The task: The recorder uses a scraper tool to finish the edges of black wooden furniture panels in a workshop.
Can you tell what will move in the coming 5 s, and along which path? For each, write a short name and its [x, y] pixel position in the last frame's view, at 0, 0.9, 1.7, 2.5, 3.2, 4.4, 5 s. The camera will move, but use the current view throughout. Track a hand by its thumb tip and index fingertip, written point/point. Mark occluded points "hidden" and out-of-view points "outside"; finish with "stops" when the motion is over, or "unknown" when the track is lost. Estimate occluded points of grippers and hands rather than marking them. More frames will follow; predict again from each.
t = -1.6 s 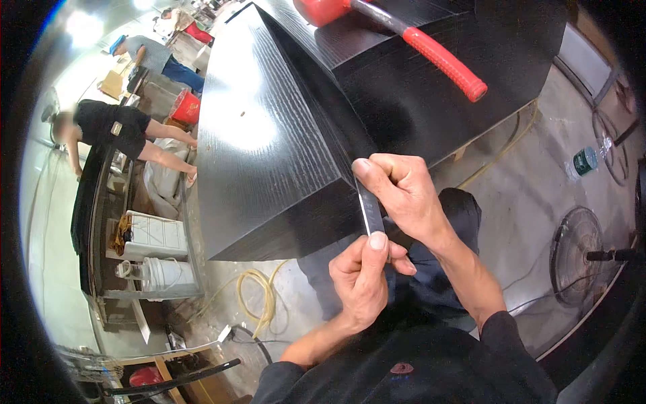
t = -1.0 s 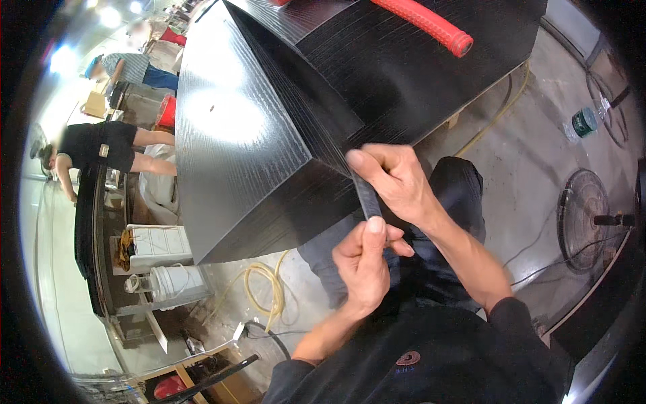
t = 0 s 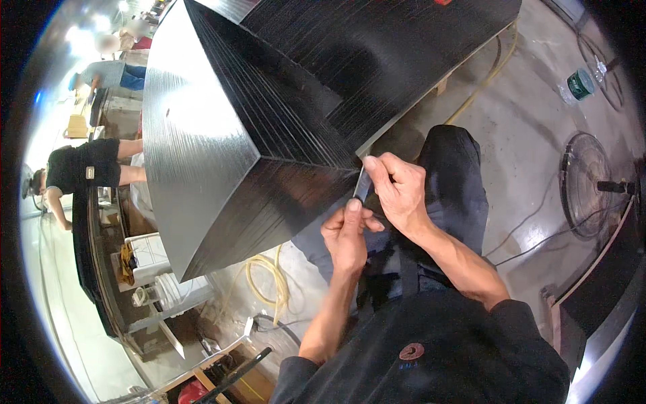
metal scraper blade: [362, 184] hidden hidden hidden [212, 274] [109, 379] [110, 345]
red rubber mallet: [442, 2] [442, 2] [442, 2] [442, 2] [442, 2] outside outside
stack of long black panels: [202, 136] [202, 136] [193, 92] [212, 70] [216, 44] stops
left hand: [356, 203]/[370, 213] [361, 235]/[372, 245] [244, 249]/[247, 240] [262, 240]/[265, 240] [216, 283]/[228, 278] [114, 392]/[119, 393] [112, 355]/[115, 356]
right hand: [371, 160]/[383, 178] [386, 163]/[383, 166] [365, 154]/[351, 155] [372, 159]/[347, 162] [479, 81]/[471, 86] outside [167, 19]/[156, 27]

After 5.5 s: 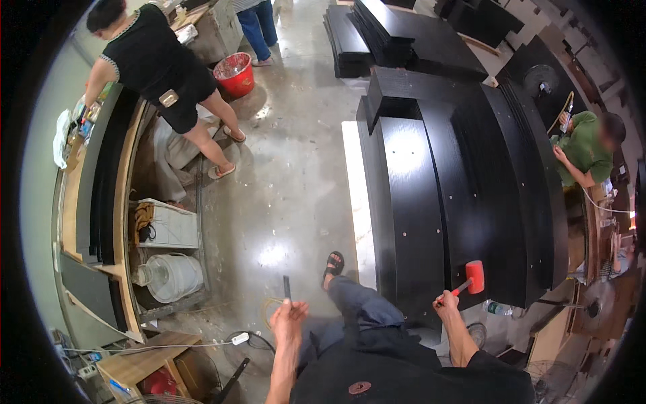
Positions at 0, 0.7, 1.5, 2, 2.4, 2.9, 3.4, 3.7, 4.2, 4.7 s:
metal scraper blade: [287, 289] [316, 191] [302, 78] [338, 46] [363, 46] [379, 29] [352, 48] [345, 61] stops
red rubber mallet: [464, 285] [469, 267] [457, 175] [455, 155] [454, 136] stops
left hand: [286, 300]/[295, 305] [310, 198]/[317, 206] [296, 81]/[299, 87] [333, 47]/[335, 52] [358, 44]/[358, 50] [373, 28]/[372, 32] [349, 47]/[345, 50] [342, 58]/[337, 62] stops
right hand: [442, 289]/[443, 291] [458, 255]/[459, 258] [449, 159]/[449, 161] [443, 133]/[440, 132] [439, 114]/[435, 116] [382, 91]/[379, 97] [350, 88]/[352, 96] [349, 92]/[348, 96] [346, 79]/[344, 84] [338, 79]/[337, 83]

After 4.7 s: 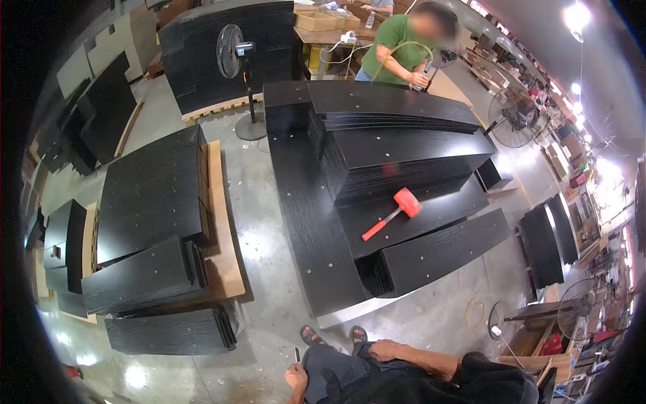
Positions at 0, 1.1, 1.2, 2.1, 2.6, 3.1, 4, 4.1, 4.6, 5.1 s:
metal scraper blade: [297, 356] [324, 385] [323, 389] [293, 353] [295, 301] [298, 295] [295, 306] [295, 307] [295, 304] [292, 310]
stack of long black panels: [308, 217] [308, 217] [308, 217] [308, 217] [319, 227] [325, 245] [315, 247] [314, 244] [317, 244] [309, 248]
left hand: [299, 363]/[300, 367] [328, 392]/[330, 394] [329, 395]/[331, 398] [299, 359]/[306, 362] [300, 309]/[304, 306] [301, 303]/[305, 300] [300, 312]/[305, 309] [300, 313]/[305, 310] [300, 311]/[305, 310] [296, 314]/[300, 312]
right hand: [373, 356]/[375, 355] [401, 359]/[400, 358] [401, 360]/[401, 359] [368, 320]/[368, 308] [347, 304]/[351, 295] [345, 300]/[348, 294] [342, 302]/[347, 293] [341, 302]/[347, 292] [341, 301]/[347, 291] [337, 306]/[342, 294]

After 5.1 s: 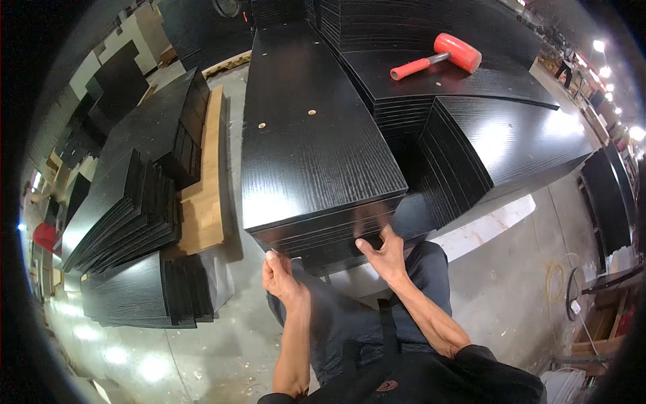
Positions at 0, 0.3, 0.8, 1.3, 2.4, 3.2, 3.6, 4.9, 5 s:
metal scraper blade: [261, 243] [251, 246] [191, 224] [194, 224] [354, 276] [386, 263] [381, 269] [378, 258] [390, 250]
stack of long black panels: [303, 126] [289, 131] [291, 127] [293, 125] [293, 135] stops
left hand: [269, 254]/[280, 251] [258, 253]/[268, 247] [215, 247]/[227, 226] [218, 246]/[229, 221] [348, 297]/[358, 298] [383, 283]/[390, 285] [377, 287]/[384, 290] [370, 277]/[384, 285] [381, 271]/[395, 279]
right hand: [360, 241]/[372, 217] [357, 242]/[370, 214] [381, 204]/[398, 163] [375, 202]/[387, 170] [405, 253]/[395, 254] [396, 252]/[392, 262] [388, 256]/[387, 259] [401, 234]/[391, 238] [402, 232]/[392, 240]

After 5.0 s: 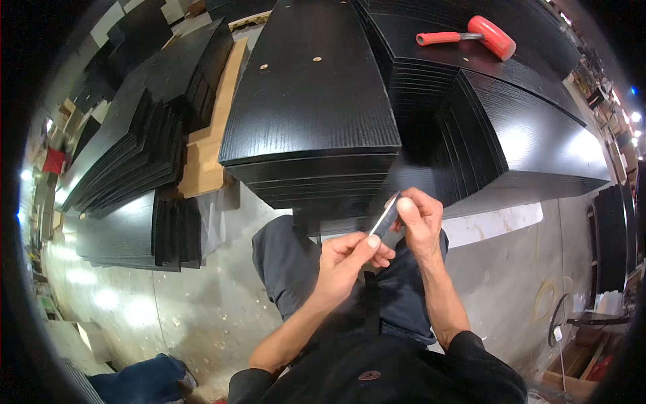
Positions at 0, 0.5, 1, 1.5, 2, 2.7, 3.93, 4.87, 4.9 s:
metal scraper blade: [387, 217] [410, 200] [388, 171] [389, 170] [393, 158] [391, 165] [385, 185] [379, 197] [380, 196]
left hand: [373, 238]/[386, 250] [335, 166]/[344, 136] [345, 165]/[350, 137] [359, 187]/[365, 190] [368, 161]/[369, 187] [365, 168]/[370, 195] [361, 185]/[362, 208] [364, 196]/[364, 214] [364, 195]/[364, 213]
right hand: [403, 200]/[391, 207] [431, 169]/[419, 193] [417, 143]/[405, 169] [423, 146]/[407, 172] [419, 135]/[409, 166] [414, 140]/[404, 171] [402, 164]/[396, 191] [398, 180]/[387, 200] [399, 178]/[388, 199]

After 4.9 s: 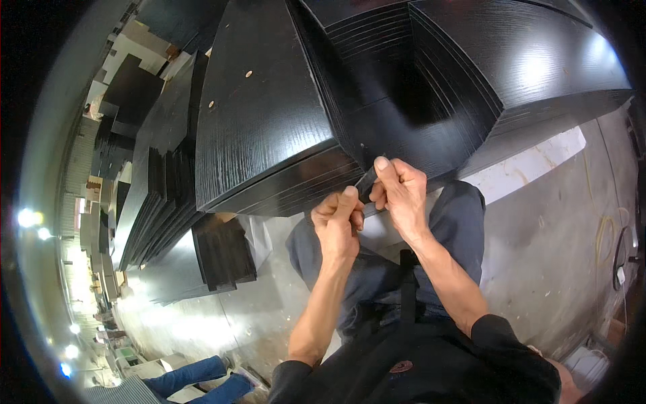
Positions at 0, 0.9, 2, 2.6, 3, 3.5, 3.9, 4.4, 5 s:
metal scraper blade: [366, 182] [379, 195] [373, 196] [373, 196] [373, 195] [370, 183] [369, 193] [375, 198] [359, 184]
left hand: [348, 187]/[355, 205] [369, 201]/[374, 211] [362, 197]/[368, 212] [361, 201]/[368, 211] [359, 198]/[366, 209] [353, 192]/[361, 204] [355, 194]/[362, 203] [361, 199]/[367, 208] [350, 216]/[364, 224]
right hand: [378, 157]/[377, 182] [387, 173]/[392, 193] [383, 177]/[384, 197] [382, 177]/[387, 193] [387, 176]/[385, 197] [386, 167]/[384, 188] [383, 175]/[380, 195] [387, 178]/[387, 198] [366, 150]/[370, 179]

